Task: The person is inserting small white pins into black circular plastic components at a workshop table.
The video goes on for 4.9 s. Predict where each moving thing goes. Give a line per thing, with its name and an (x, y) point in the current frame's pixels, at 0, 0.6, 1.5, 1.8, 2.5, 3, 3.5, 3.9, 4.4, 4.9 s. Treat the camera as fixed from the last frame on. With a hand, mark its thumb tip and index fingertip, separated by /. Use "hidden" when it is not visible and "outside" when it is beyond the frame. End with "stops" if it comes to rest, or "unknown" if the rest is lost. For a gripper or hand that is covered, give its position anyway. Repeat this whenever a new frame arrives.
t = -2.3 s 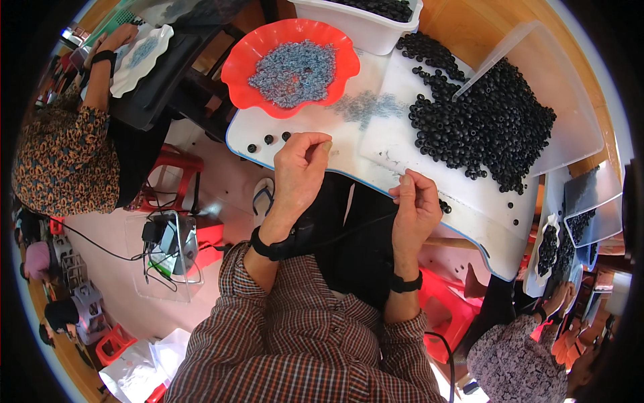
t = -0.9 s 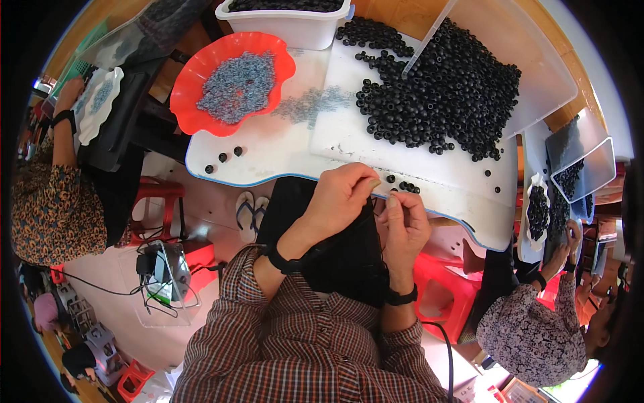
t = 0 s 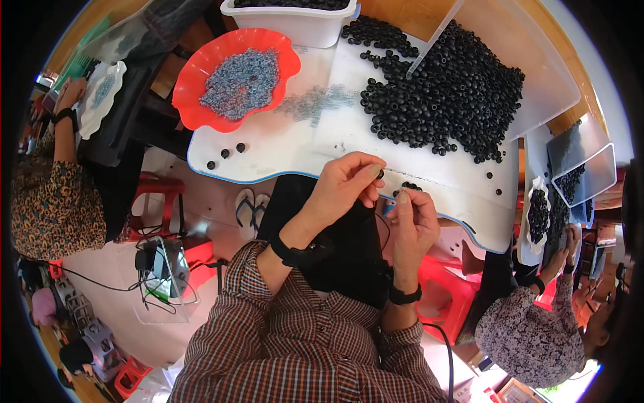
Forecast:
black round plastic component: (379, 174) (370, 175) (362, 185) (340, 171) (329, 165) stops
small white tube with blue end: (388, 207) (377, 213) hidden hidden hidden hidden hidden hidden hidden hidden
left hand: (376, 168)/(385, 167) (362, 168)/(376, 170) (356, 178)/(367, 178) (333, 166)/(345, 165) (318, 158)/(332, 155) stops
right hand: (403, 196)/(402, 194) (382, 186)/(383, 183) (369, 187)/(370, 187) (368, 186)/(369, 187) (357, 171)/(361, 166) (360, 174)/(365, 172) (356, 180)/(366, 173) (354, 182)/(364, 174) (359, 178)/(359, 171) (356, 180)/(356, 171)

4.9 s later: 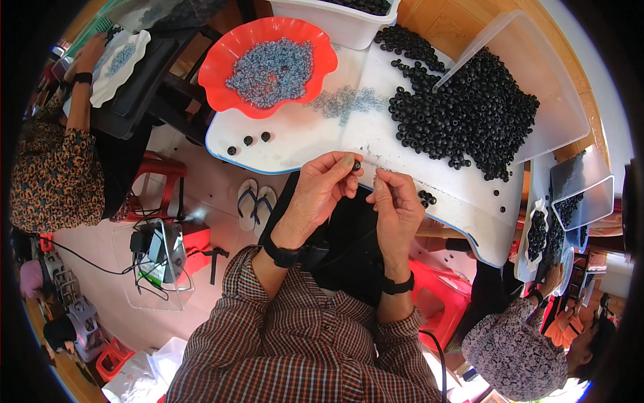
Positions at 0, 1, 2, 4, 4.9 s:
black round plastic component: (356, 165) (369, 174) (361, 170) stops
small white tube with blue end: hidden (373, 194) hidden (397, 212) (394, 212)
left hand: (347, 157)/(360, 159) (359, 166)/(373, 169) (351, 161)/(364, 162) stops
right hand: (378, 183)/(379, 175) (382, 188)/(389, 172) (393, 179)/(395, 174) (428, 169)/(427, 167) (403, 180)/(407, 170)

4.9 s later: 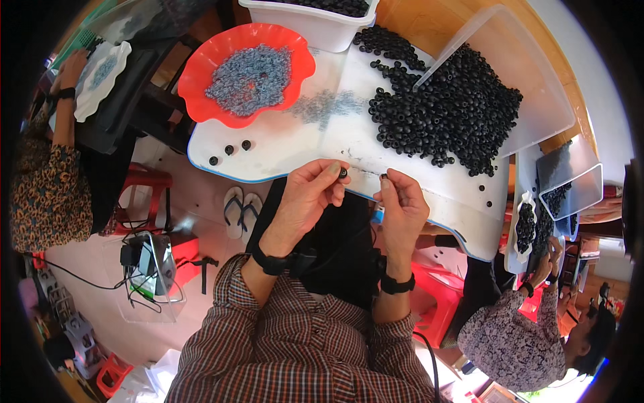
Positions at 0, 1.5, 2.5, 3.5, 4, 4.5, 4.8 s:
black round plastic component: (342, 173) (357, 179) stops
black round plastic component: (384, 176) (367, 181) stops
left hand: (333, 166)/(345, 165) (348, 171)/(360, 174) stops
right hand: (386, 181)/(389, 171) (367, 189)/(370, 179) stops

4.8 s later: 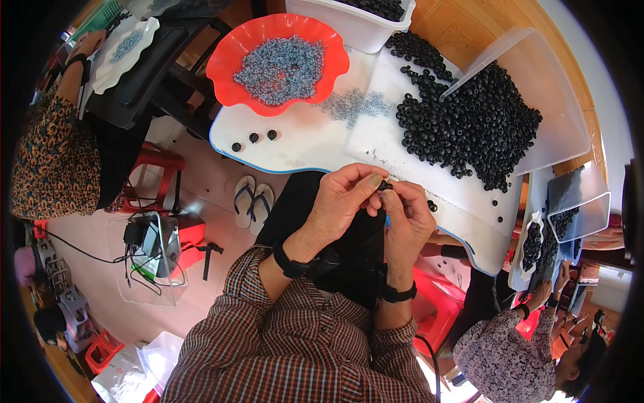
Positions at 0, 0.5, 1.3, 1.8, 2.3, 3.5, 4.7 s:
black round plastic component: (382, 184) (381, 188) (376, 186) (372, 185) (366, 161) hidden hidden
left hand: (374, 176)/(386, 176) (374, 180)/(383, 175) (371, 181)/(383, 179) (360, 175)/(379, 175) (361, 144)/(375, 155) (339, 135)/(341, 124) (337, 139)/(331, 129)
right hand: (387, 194)/(392, 186) (385, 195)/(390, 187) (388, 196)/(390, 185) (393, 198)/(394, 188) (391, 197)/(391, 188) (384, 208)/(387, 201) (380, 210)/(383, 202)

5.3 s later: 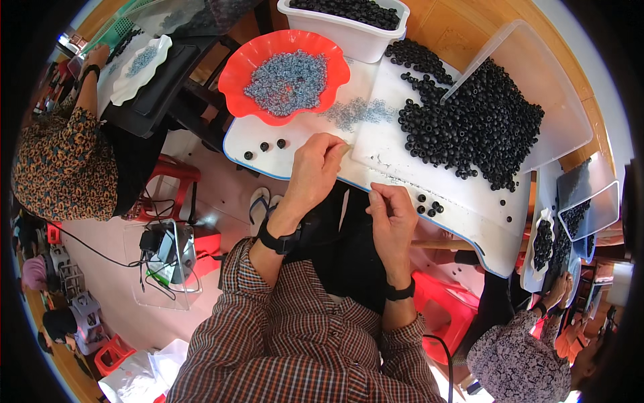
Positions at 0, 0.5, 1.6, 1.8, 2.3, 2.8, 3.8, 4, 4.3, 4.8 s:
small white pin: (349, 146) (371, 173) (375, 174) (376, 173) (376, 177) (380, 178) (343, 163) (346, 162) (353, 171) (354, 175)
left hand: (342, 146)/(339, 144) (365, 170)/(365, 168) (364, 168)/(364, 168) (364, 172)/(367, 168) (372, 181)/(377, 172) (373, 180)/(380, 167) (331, 157)/(337, 152) (336, 158)/(342, 155) (349, 164)/(353, 162) (352, 168)/(357, 169)
right hand: (375, 194)/(375, 188) (382, 171)/(370, 181) (381, 180)/(378, 177) (385, 179)/(382, 176) (384, 180)/(380, 178) (391, 177)/(380, 180) (354, 165)/(357, 156) (362, 167)/(356, 164) (359, 176)/(356, 172) (359, 180)/(360, 181)

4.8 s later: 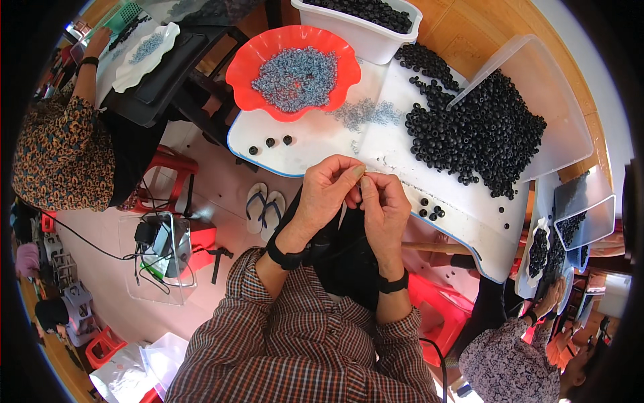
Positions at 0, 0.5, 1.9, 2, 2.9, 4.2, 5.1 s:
black round plastic component: (424, 201) (424, 201) (424, 201) (424, 201) hidden (407, 207) (393, 212)
small white tube with blue end: hidden hidden hidden hidden (418, 229) (405, 244) hidden
left hand: (359, 169)/(363, 170) (354, 164)/(359, 165) (376, 191)/(380, 189) (378, 192)/(382, 190) (413, 206)/(419, 199) (400, 199)/(408, 199) (389, 202)/(399, 205)
right hand: (365, 182)/(365, 182) (367, 184)/(368, 183) (384, 201)/(378, 199) (385, 203)/(379, 200) (439, 224)/(435, 222) (414, 218)/(414, 214) (402, 215)/(401, 214)

